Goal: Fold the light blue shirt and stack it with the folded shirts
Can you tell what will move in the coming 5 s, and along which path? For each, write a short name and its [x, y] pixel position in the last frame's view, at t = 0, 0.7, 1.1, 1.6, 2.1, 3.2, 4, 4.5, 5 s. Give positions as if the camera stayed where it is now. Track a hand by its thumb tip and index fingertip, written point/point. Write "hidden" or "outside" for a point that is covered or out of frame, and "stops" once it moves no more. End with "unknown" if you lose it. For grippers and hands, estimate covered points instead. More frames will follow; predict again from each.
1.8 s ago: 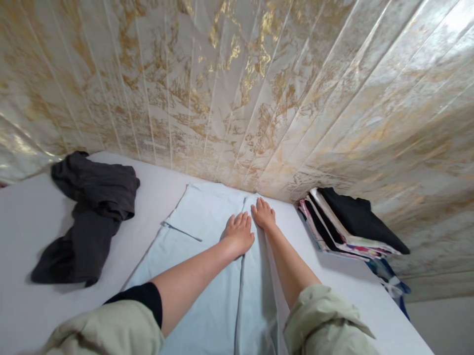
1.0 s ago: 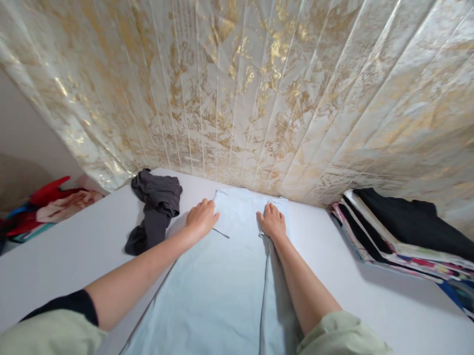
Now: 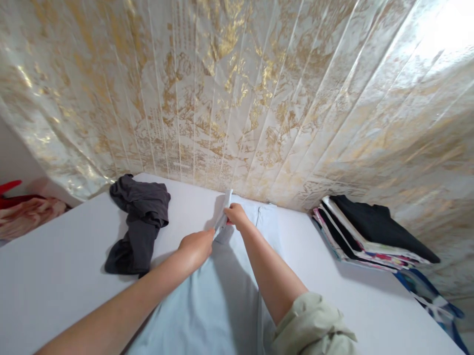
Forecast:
light blue shirt: [222, 286] [248, 286] [254, 285] [247, 280] [246, 276] [247, 280] [249, 280] stops
left hand: [207, 246]/[211, 242] [242, 285]/[248, 278] [251, 302]/[255, 281] [252, 220]/[253, 223] [251, 221]/[252, 214] [250, 227]/[254, 219] [246, 220]/[251, 217] [254, 245]/[253, 240] [257, 240]/[257, 237]
right hand: [225, 213]/[223, 213] [248, 219]/[248, 222] [251, 221]/[252, 217] [260, 219]/[264, 220] [264, 222]/[263, 221] [257, 235]/[256, 232] [260, 239]/[259, 235] [263, 240]/[259, 237] [266, 227]/[260, 226]

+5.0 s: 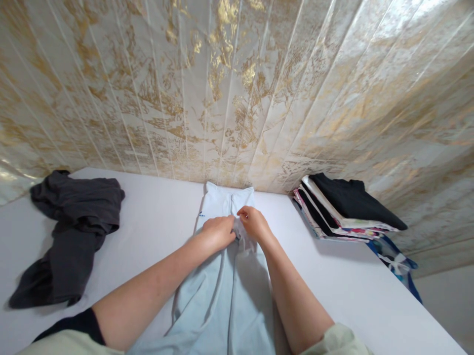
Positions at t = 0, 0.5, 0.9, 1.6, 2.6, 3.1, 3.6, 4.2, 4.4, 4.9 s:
light blue shirt: [226, 276] [225, 277] [225, 273] [221, 274] [223, 278] [222, 289] [219, 299] [220, 314] [222, 312] [227, 312]
left hand: [231, 232]/[232, 229] [232, 216]/[233, 216] [219, 204]/[218, 199] [210, 190]/[207, 182] [220, 201]/[225, 200] [229, 224]/[228, 211] [224, 247]/[225, 228] [209, 308]/[210, 301] [202, 348]/[197, 338] outside
right hand: [242, 217]/[236, 216] [247, 213]/[252, 204] [236, 214]/[241, 202] [219, 224]/[220, 209] [236, 212]/[236, 201] [233, 217]/[239, 205] [237, 224]/[235, 211] [226, 237]/[223, 222] stops

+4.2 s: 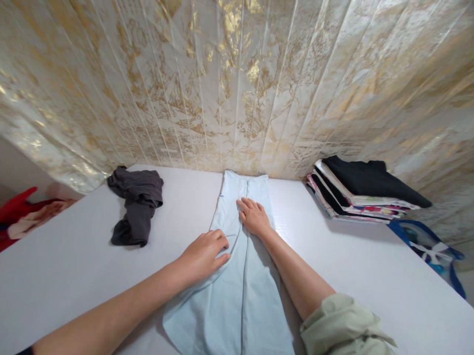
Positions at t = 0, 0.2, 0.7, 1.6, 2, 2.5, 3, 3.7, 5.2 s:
light blue shirt: [237, 264] [238, 263] [242, 259] [241, 260] [238, 256] [238, 243] [235, 237] [234, 232] [237, 230]
left hand: [229, 255]/[229, 253] [224, 279]/[220, 273] [241, 309]/[232, 320] [200, 304]/[206, 307] [207, 240]/[208, 241] [225, 188]/[224, 188] [231, 196]/[236, 200] [243, 195]/[242, 201] [248, 196]/[251, 195]
right hand: [241, 212]/[238, 201] [241, 212]/[238, 201] [241, 212]/[238, 202] [240, 214]/[236, 204] [249, 204]/[248, 195] [261, 196]/[262, 195] [262, 200]/[257, 198] [262, 235]/[254, 230] [247, 279]/[245, 271]

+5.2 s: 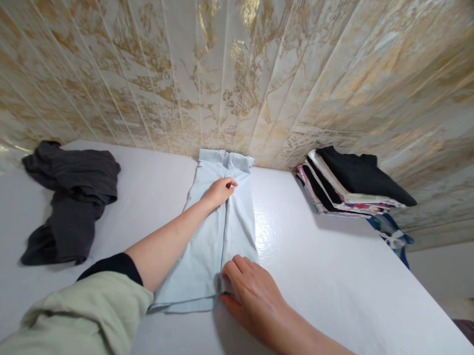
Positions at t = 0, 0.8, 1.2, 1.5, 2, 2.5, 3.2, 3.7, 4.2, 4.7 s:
light blue shirt: [218, 232] [217, 232] [215, 233] [216, 240] [215, 247] [218, 233] [216, 230] [214, 235] stops
left hand: [233, 189]/[237, 187] [231, 192]/[236, 191] [240, 189]/[243, 187] [248, 208]/[252, 197] [253, 230]/[253, 212] [204, 302]/[206, 296] [199, 283]/[203, 288] [194, 293]/[200, 294] [200, 293]/[201, 294] [193, 186]/[196, 183]
right hand: [229, 296]/[226, 286] [236, 269]/[228, 263] [256, 250]/[252, 245] [257, 259]/[249, 254] [261, 255]/[260, 256] [256, 244]/[250, 245] [227, 283]/[220, 284] [225, 194]/[220, 191] [216, 195]/[216, 185] [219, 195]/[216, 188]

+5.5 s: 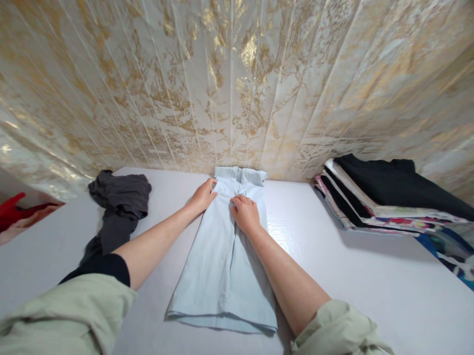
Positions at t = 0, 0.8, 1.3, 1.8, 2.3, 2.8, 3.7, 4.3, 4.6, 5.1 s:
light blue shirt: [230, 248] [236, 250] [235, 246] [238, 244] [237, 243] [234, 250] [231, 250] stops
left hand: [217, 193]/[217, 183] [232, 244]/[233, 224] [219, 277]/[228, 279] [235, 262]/[234, 261] [237, 263]/[234, 260] [232, 238]/[233, 240] [236, 192]/[239, 190] [230, 195]/[236, 196] [230, 207]/[240, 198] [230, 207]/[237, 204]
right hand: [235, 207]/[231, 202] [235, 207]/[229, 202] [238, 206]/[228, 202] [245, 203]/[239, 194] [245, 200]/[249, 201] [249, 201]/[248, 203] [249, 202]/[242, 198] [248, 203]/[243, 203] [246, 203]/[242, 203] [240, 206]/[244, 205]

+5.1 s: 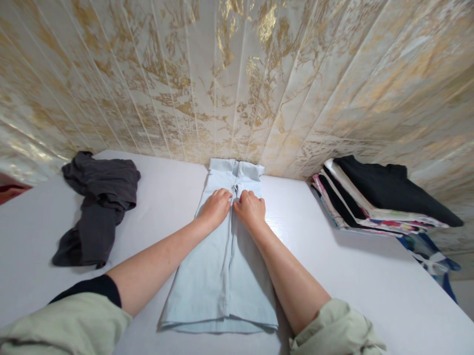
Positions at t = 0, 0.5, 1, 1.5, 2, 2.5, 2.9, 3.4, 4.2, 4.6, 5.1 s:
left hand: [227, 202]/[234, 199] [229, 203]/[235, 198] [230, 204]/[239, 199] [232, 206]/[239, 201] [233, 207]/[239, 202] [232, 207]/[239, 202] [233, 208]/[240, 202] [231, 204]/[239, 201] [237, 307]/[246, 300] [244, 336]/[244, 273] outside/[251, 354]
right hand: [238, 202]/[241, 200] [237, 199]/[237, 202] [239, 219]/[231, 216] [237, 298]/[229, 293] [239, 308]/[228, 299] [243, 315]/[232, 322] [233, 319]/[218, 313] [222, 329]/[214, 337] [256, 274]/[238, 261] [229, 218]/[229, 204] [238, 252]/[223, 243]

